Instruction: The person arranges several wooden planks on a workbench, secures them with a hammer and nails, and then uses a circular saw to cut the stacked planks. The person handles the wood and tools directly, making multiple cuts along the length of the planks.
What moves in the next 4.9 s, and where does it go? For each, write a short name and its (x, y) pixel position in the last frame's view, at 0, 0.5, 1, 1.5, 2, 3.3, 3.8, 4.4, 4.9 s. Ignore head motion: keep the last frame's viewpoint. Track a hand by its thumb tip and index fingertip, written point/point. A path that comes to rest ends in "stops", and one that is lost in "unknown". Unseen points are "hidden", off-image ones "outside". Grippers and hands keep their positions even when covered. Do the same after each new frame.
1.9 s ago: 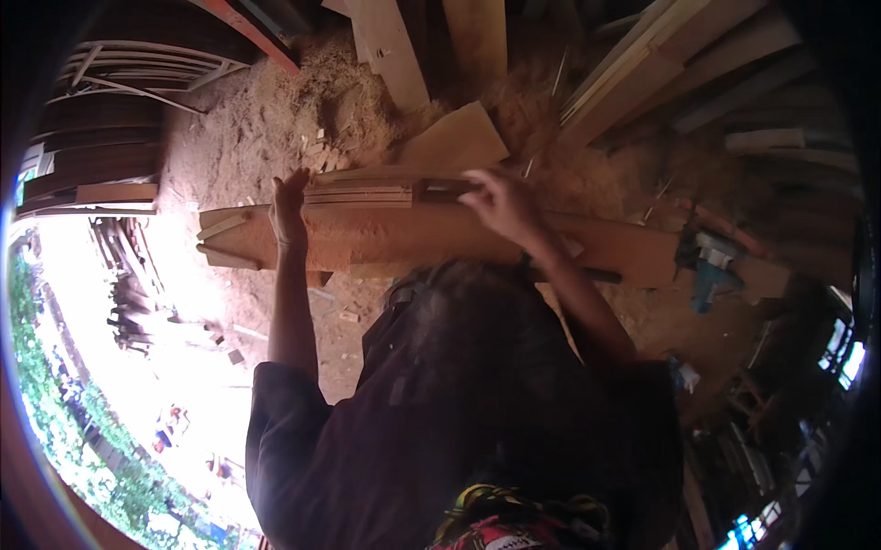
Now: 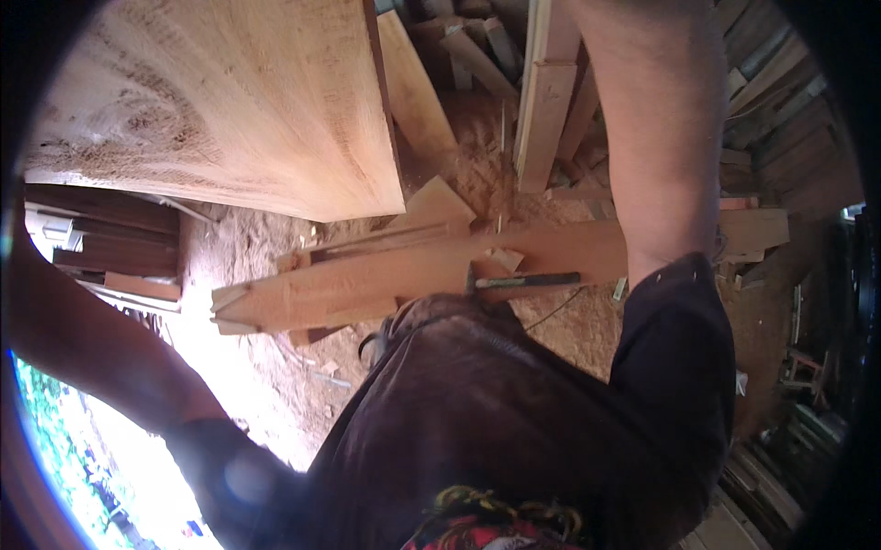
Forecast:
stack of short wooden planks: (234, 110) (519, 79) (564, 133) (556, 142) (549, 129) (469, 138) stops
wide yellowish wooden plank: (416, 89) (416, 89) (416, 89) (416, 89) (416, 89) (393, 84) (392, 86) (417, 140) (453, 168)
right hand: (246, 65)/outside (560, 61)/(550, 21) (581, 140)/(584, 126) (579, 131)/(586, 113) (564, 138)/(570, 122) (385, 36)/(370, 18) (407, 52)/(390, 31) (450, 130)/(441, 113) (500, 188)/(480, 167)

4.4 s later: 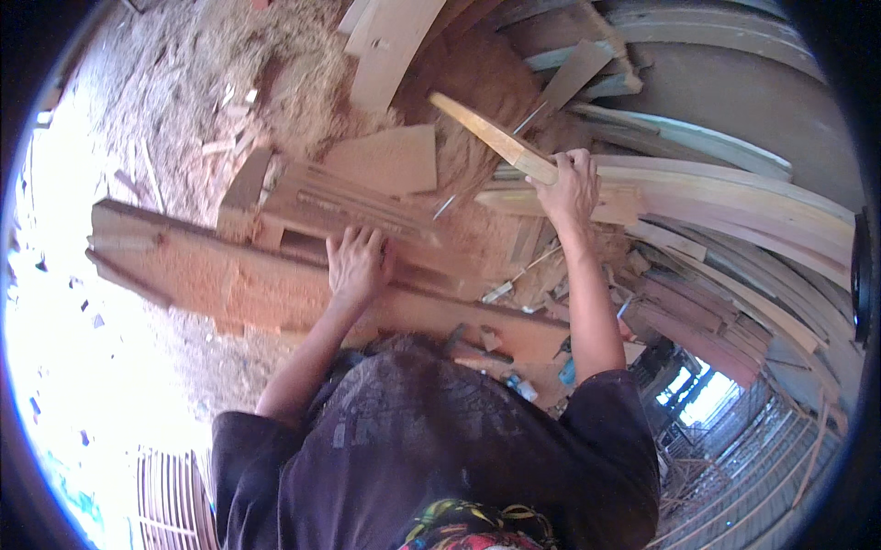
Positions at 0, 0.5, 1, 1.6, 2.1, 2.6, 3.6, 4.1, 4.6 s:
wide yellowish wooden plank: (496, 137) (490, 179) (548, 197) (529, 320) (521, 322) (548, 347) outside (472, 547) (478, 545)
left hand: (388, 247)/(379, 245) (382, 244)/(373, 238) (431, 224)/(414, 179) (517, 347)/(521, 317) (522, 410)/(538, 401) (528, 464)/(548, 459) outside outside (341, 443)/(297, 325)
right hand: (541, 180)/(554, 158) (518, 248)/(520, 216) (584, 248)/(602, 221) (606, 413)/(632, 387) (634, 381)/(643, 363) (679, 423)/(690, 414) unknown

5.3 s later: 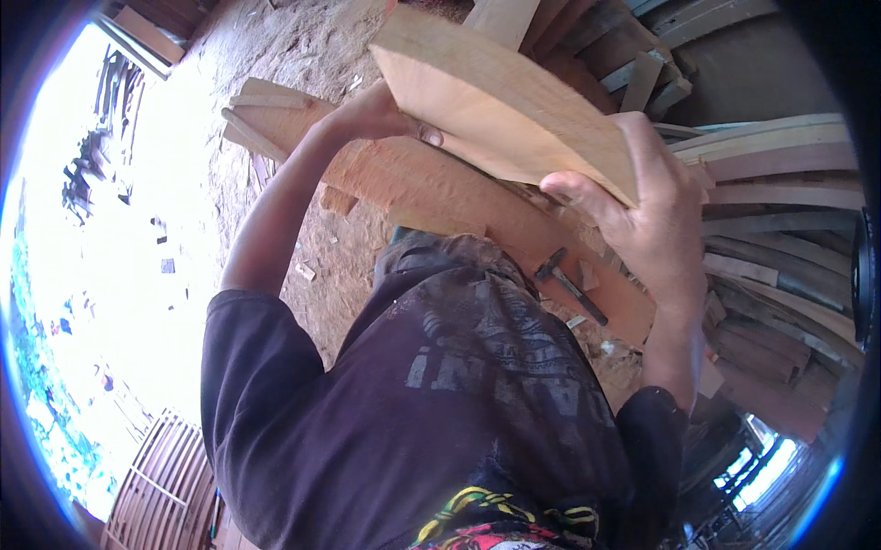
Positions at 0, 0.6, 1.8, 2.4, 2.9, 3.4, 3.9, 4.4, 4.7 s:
wide yellowish wooden plank: (496, 110) (461, 137) (459, 165) (441, 170) (431, 174) (439, 141) (464, 165) (458, 156) (456, 155)
pale wooden plank with a dark split: (502, 19) (502, 19) (502, 19) (502, 19) (502, 19) (502, 19) (502, 19) outside outside
left hand: (436, 143)/(442, 87) (369, 103)/(403, 67) (412, 134)/(412, 139) (413, 129)/(415, 131) (418, 135)/(418, 137) (442, 122)/(435, 97) (500, 160)/(496, 148) (516, 167)/(512, 154) (512, 170)/(512, 153)
right hand: (549, 180)/(600, 134) (507, 184)/(561, 140) (489, 191)/(488, 161) (463, 187)/(464, 158) (458, 187)/(462, 159) (471, 161)/(480, 142) (554, 60)/(558, 54) outside outside

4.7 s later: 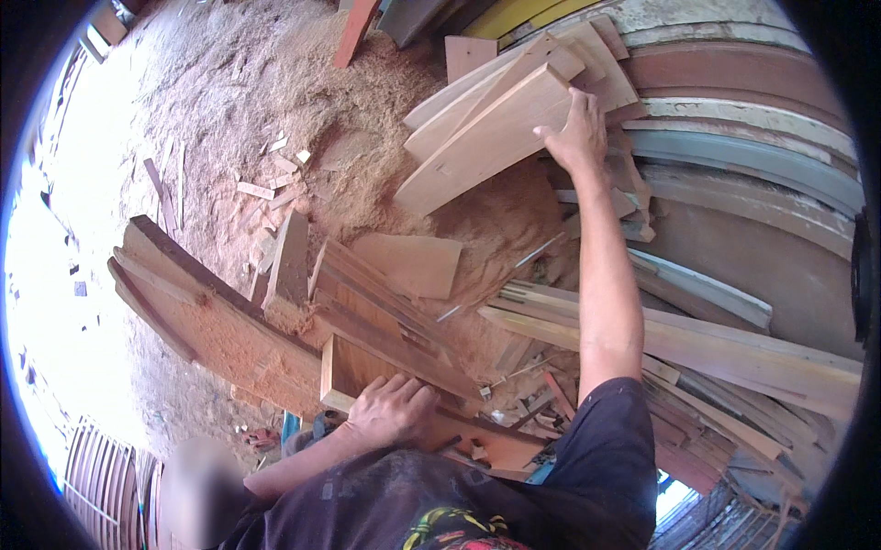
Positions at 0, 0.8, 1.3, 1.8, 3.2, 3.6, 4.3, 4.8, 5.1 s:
wide yellowish wooden plank: (369, 378) (370, 405) (393, 417) (393, 417) (393, 417) (393, 417) (393, 417) (393, 417) hidden
pale wooden plank with a dark split: (489, 140) (453, 313) (542, 474) outside (512, 429) (354, 441) (347, 480) (383, 391) (366, 382)
left hand: (423, 409)/(426, 394) (422, 371)/(415, 361) (496, 437)/(512, 395) outside outside/(543, 542) (436, 505)/(440, 479) (412, 465)/(410, 453) (389, 422)/(403, 396) (372, 407)/(387, 389)
right hand: (541, 126)/(574, 89) (480, 355)/(501, 332) (539, 505)/(574, 500) (531, 485)/(583, 462) (437, 402)/(458, 379) (431, 415)/(456, 403) (430, 417)/(447, 399) (431, 448)/(440, 404) (429, 433)/(437, 398)

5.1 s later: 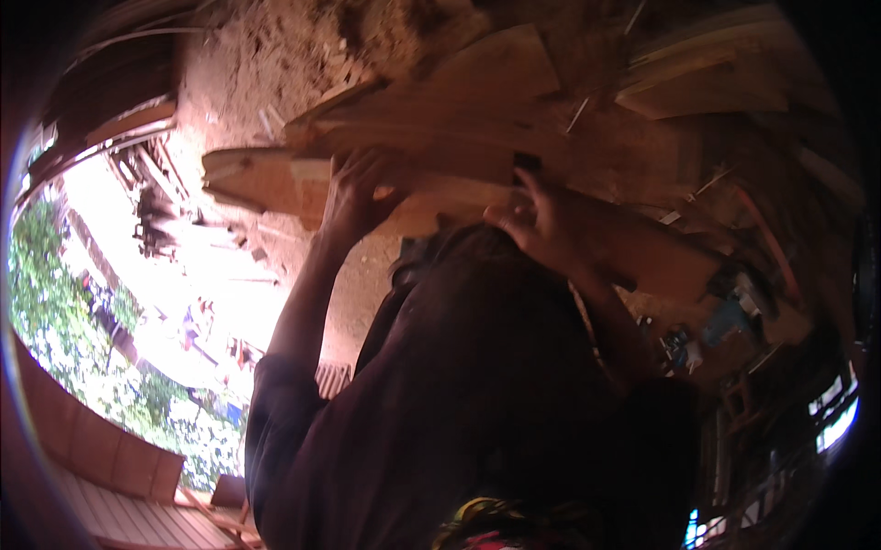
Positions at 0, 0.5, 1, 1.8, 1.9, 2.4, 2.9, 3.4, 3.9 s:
pale wooden plank with a dark split: (406, 172) (411, 154) (441, 144) (380, 129) stops
small oblong wooden block: (395, 229) (395, 229) (395, 229) (405, 212) (408, 207) (485, 246) (541, 293) (557, 237) (519, 209)
left hand: (406, 193)/(404, 162) (418, 170)/(422, 143) (419, 159)/(421, 127) (394, 217)/(382, 197) (402, 222)/(391, 202) (472, 249)/(458, 219) (492, 230)/(484, 202) (473, 220)/(473, 197) (413, 179)/(421, 167)
right hand: (489, 215)/(510, 173) (500, 182)/(513, 163) (529, 186)/(543, 159) (526, 227)/(530, 208) (528, 226)/(532, 205) (518, 238)/(521, 202) (564, 294)/(566, 279) (566, 252)/(590, 230) (529, 216)/(527, 191)

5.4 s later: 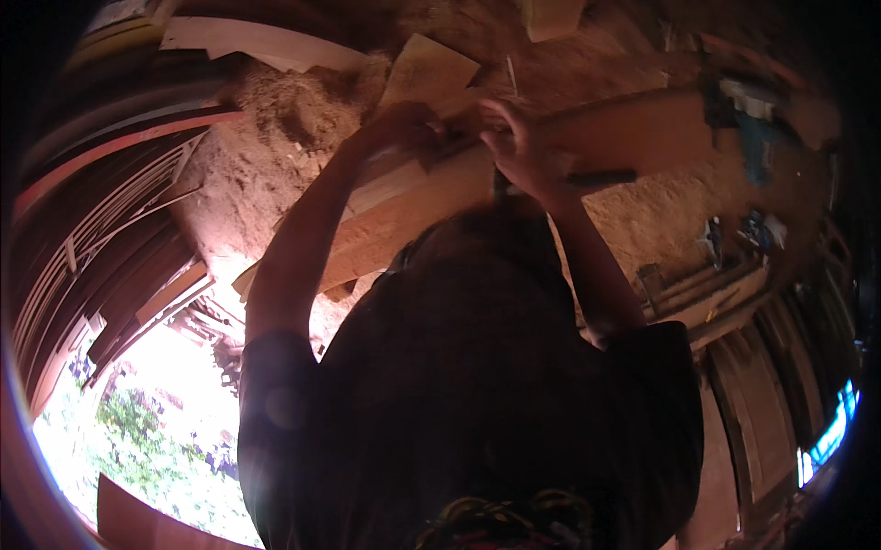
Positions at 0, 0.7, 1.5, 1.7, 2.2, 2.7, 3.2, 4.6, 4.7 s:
pale wooden plank with a dark split: (388, 179) (385, 177) (379, 184) (379, 185) (380, 171) (385, 150) (391, 143) (401, 186) (405, 189)
hammer: (571, 180) (571, 180) (571, 180) (571, 180) (571, 180) (571, 180) (556, 178) (518, 193) (521, 190)
small wooden wedge: (489, 126) (497, 135) (448, 138) (451, 136) (450, 132) hidden hidden hidden hidden
left hand: (435, 143)/(441, 134) (433, 139)/(437, 131) (429, 137)/(431, 130) (425, 140)/(428, 135) (430, 133)/(433, 127) (431, 115)/(440, 120) (432, 110)/(443, 116) (447, 134)/(446, 127) (447, 134)/(447, 127)
right hand: (481, 138)/(483, 106) (505, 151)/(513, 126) (452, 132)/(448, 125) (453, 131)/(454, 123) (449, 130)/(452, 120) (465, 132)/(459, 105) (562, 178)/(561, 154) (473, 146)/(462, 124) (474, 145)/(461, 127)

